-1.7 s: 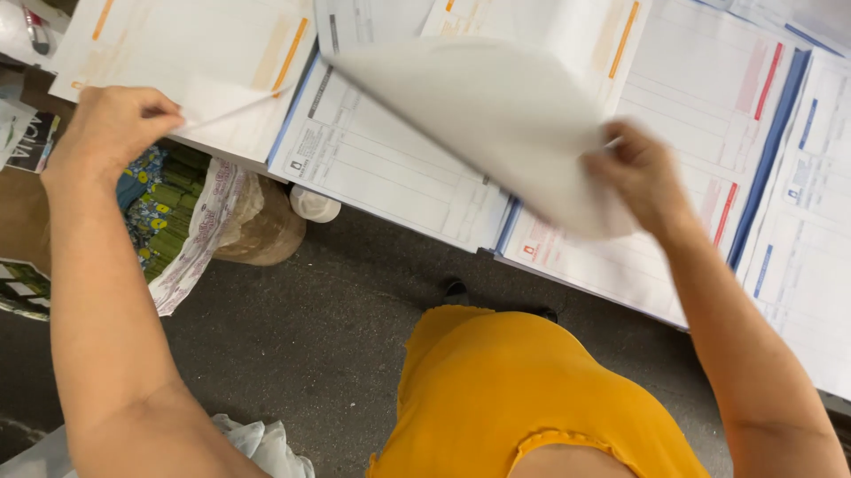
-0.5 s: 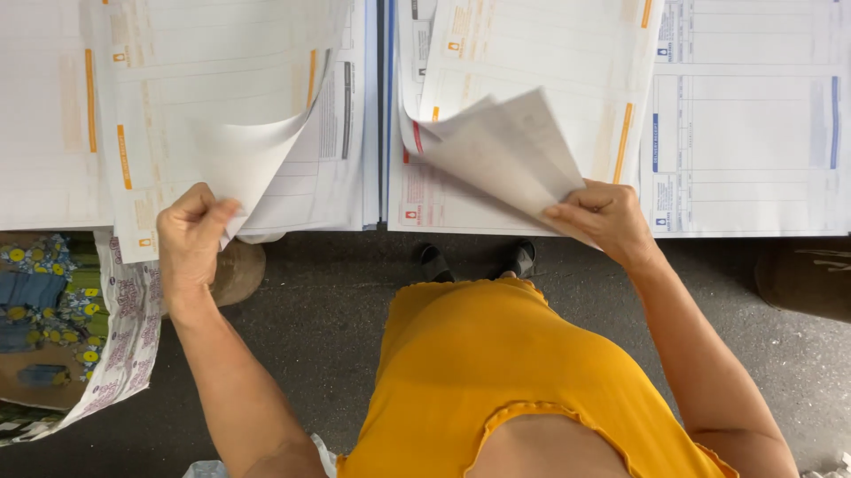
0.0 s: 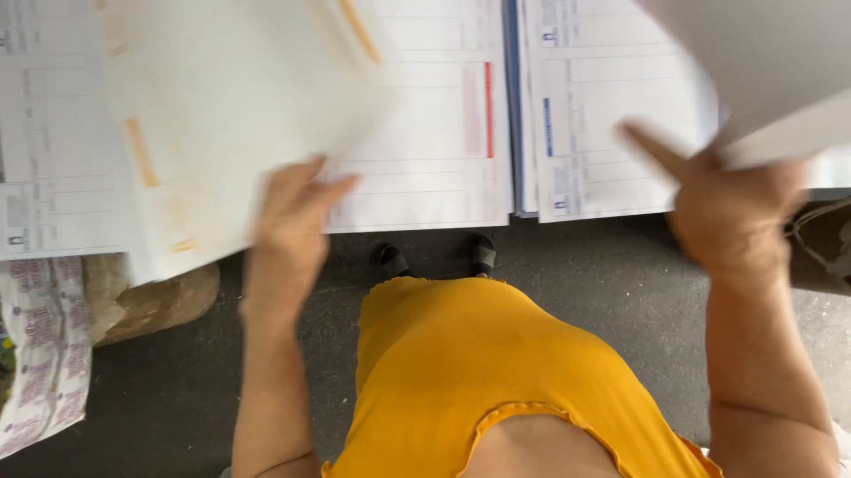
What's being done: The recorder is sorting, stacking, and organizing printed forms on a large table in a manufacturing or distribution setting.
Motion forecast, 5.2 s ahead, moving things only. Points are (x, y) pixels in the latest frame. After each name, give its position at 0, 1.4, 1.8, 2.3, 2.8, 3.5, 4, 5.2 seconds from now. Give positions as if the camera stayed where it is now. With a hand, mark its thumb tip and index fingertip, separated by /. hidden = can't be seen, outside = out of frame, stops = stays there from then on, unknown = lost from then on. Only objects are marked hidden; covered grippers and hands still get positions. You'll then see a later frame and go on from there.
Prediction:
set of printed forms with orange top sheet: (765, 66) outside (770, 89) (807, 69) (642, 71) (813, 17) (782, 85) hidden
set of printed forms with orange top sheet: (233, 113) (457, 90) (515, 92) (528, 89) (470, 181) hidden hidden hidden
left hand: (309, 195)/(341, 183) (508, 184)/(530, 169) (540, 217)/(539, 212) (537, 216)/(544, 191) (563, 218)/(582, 210) (579, 209)/(578, 149) (577, 209)/(580, 161) outside
right hand: (693, 127)/(662, 123) (844, 135)/(822, 127) (732, 195)/(737, 196) (814, 122)/(848, 95) (601, 217)/(575, 173) outside (741, 216)/(739, 205) unknown

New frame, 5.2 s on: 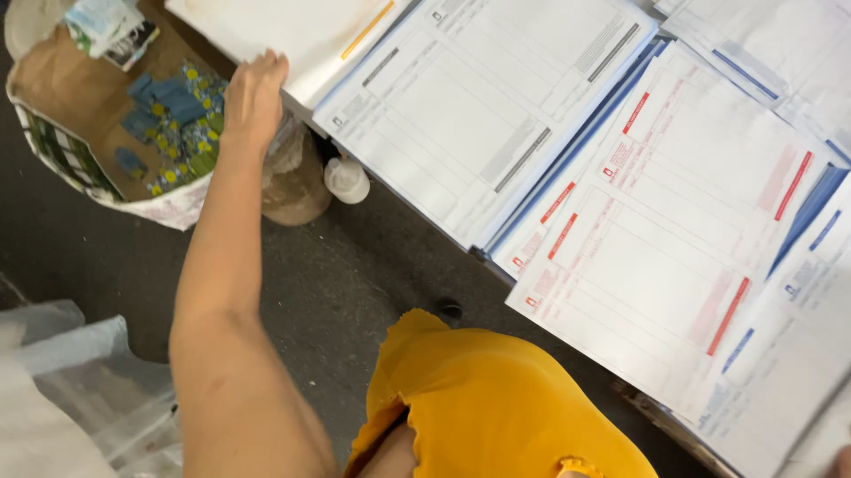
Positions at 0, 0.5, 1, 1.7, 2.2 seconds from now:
set of printed forms with orange top sheet: (306, 33) outside (441, 59) (468, 49) (627, 186)
left hand: (267, 82)/(282, 57) (354, 79)/(371, 65) (404, 195)/(418, 187) (394, 107)/(386, 94) (617, 323)/(677, 346)

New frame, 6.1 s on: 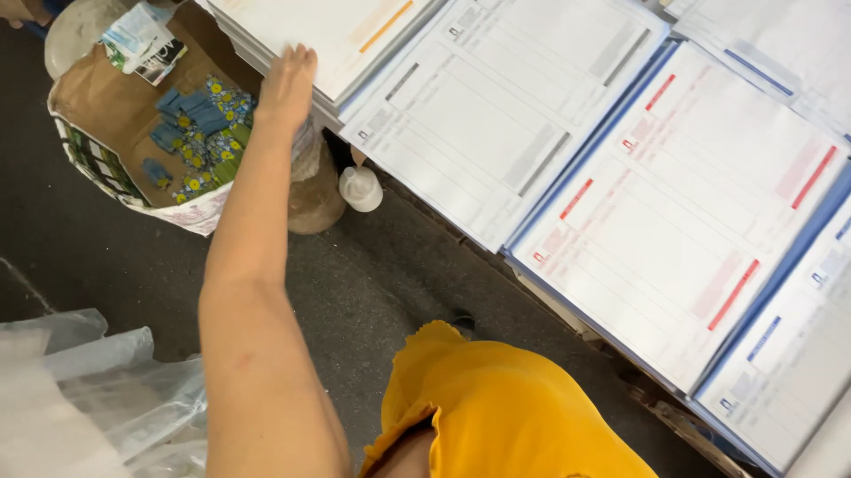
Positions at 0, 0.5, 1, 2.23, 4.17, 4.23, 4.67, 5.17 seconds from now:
set of printed forms with orange top sheet: (332, 33) (302, 4) (497, 86) (641, 200) (826, 344) (842, 351) (845, 349) outside
left hand: (298, 72)/(311, 43) (296, 26)/outside (456, 203)/(469, 198) (618, 327)/(628, 325) (762, 455)/(755, 453) (770, 458)/(769, 455) (793, 435)/(781, 420) outside

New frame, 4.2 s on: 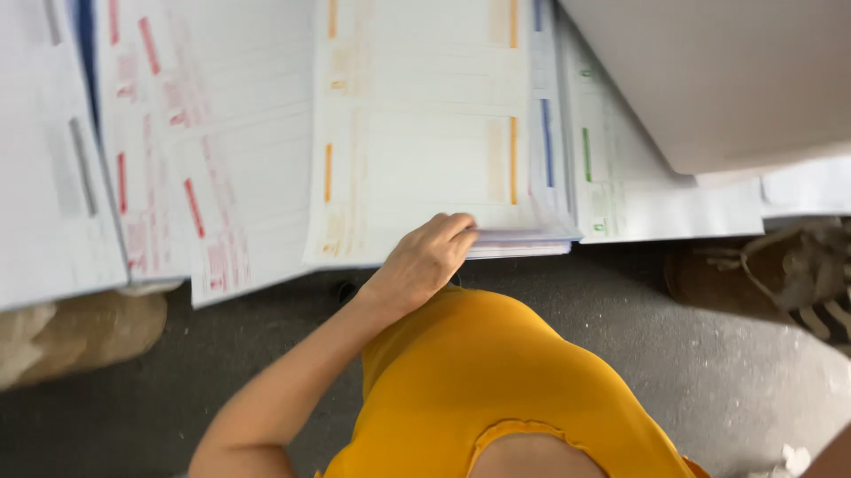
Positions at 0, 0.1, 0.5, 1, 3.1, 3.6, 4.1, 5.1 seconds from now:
set of printed forms with orange top sheet: hidden hidden hidden hidden (460, 118) (377, 133) (299, 23) (317, 34)
set of printed forms with orange top sheet: (423, 119) (431, 117) (422, 117) (521, 92) hidden hidden hidden hidden
left hand: (461, 242)/(461, 243) (463, 241)/(465, 238) (453, 213)/(446, 207) (579, 214)/(578, 216) (140, 65)/(215, 65) (165, 61)/(176, 45) (24, 16)/outside (71, 74)/(1, 31)

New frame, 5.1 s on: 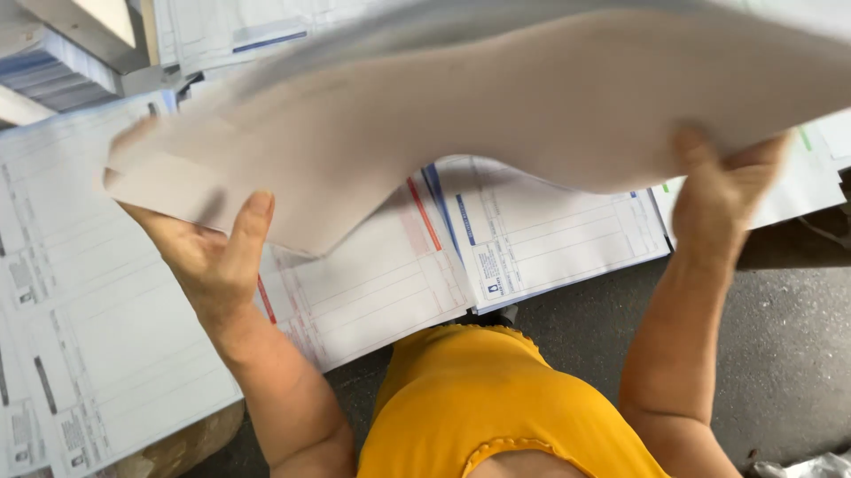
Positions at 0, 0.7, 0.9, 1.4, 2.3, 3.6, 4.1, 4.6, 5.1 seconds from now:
set of printed forms with orange top sheet: (479, 106) (543, 97) (659, 96) outside hidden hidden hidden hidden hidden
set of printed forms with orange top sheet: hidden hidden hidden hidden hidden outside outside outside (146, 331)
left hand: (250, 192)/(200, 170) (372, 152)/(285, 124) (523, 184)/(508, 157) (559, 189)/(541, 162) (549, 200)/(537, 169) outside outside outside outside
right hand: (678, 131)/(746, 80) (679, 124)/(682, 95) (790, 148)/(802, 123) outside (824, 32)/(832, 34) outside/(17, 458) outside outside (232, 447)/(216, 434)

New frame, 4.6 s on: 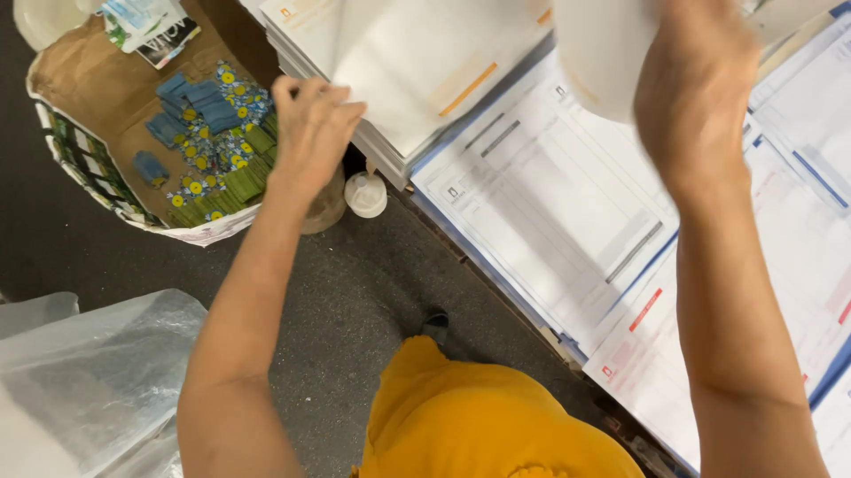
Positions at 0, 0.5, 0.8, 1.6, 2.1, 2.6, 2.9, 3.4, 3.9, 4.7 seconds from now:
set of printed forms with orange top sheet: (612, 53) (637, 175) (595, 180) (796, 364) (764, 324) outside outside outside outside outside
set of printed forms with orange top sheet: (412, 60) (364, 38) (458, 70) (573, 151) (611, 140) (735, 304) (775, 330) (758, 313) (833, 349) outside
left hand: (355, 119)/(363, 109) (330, 21)/outside (436, 75)/(465, 50) (526, 254)/(522, 239) (534, 177)/(523, 170) (698, 403)/(725, 415) (685, 416)/(689, 419) (673, 392)/(657, 377) (744, 408)/(775, 395) outside
right hand: (692, 47)/(654, 19) (524, 288)/(532, 269) (539, 276)/(555, 274) (696, 445)/(715, 449) (689, 433)/(697, 434) outside outside outside outside outside

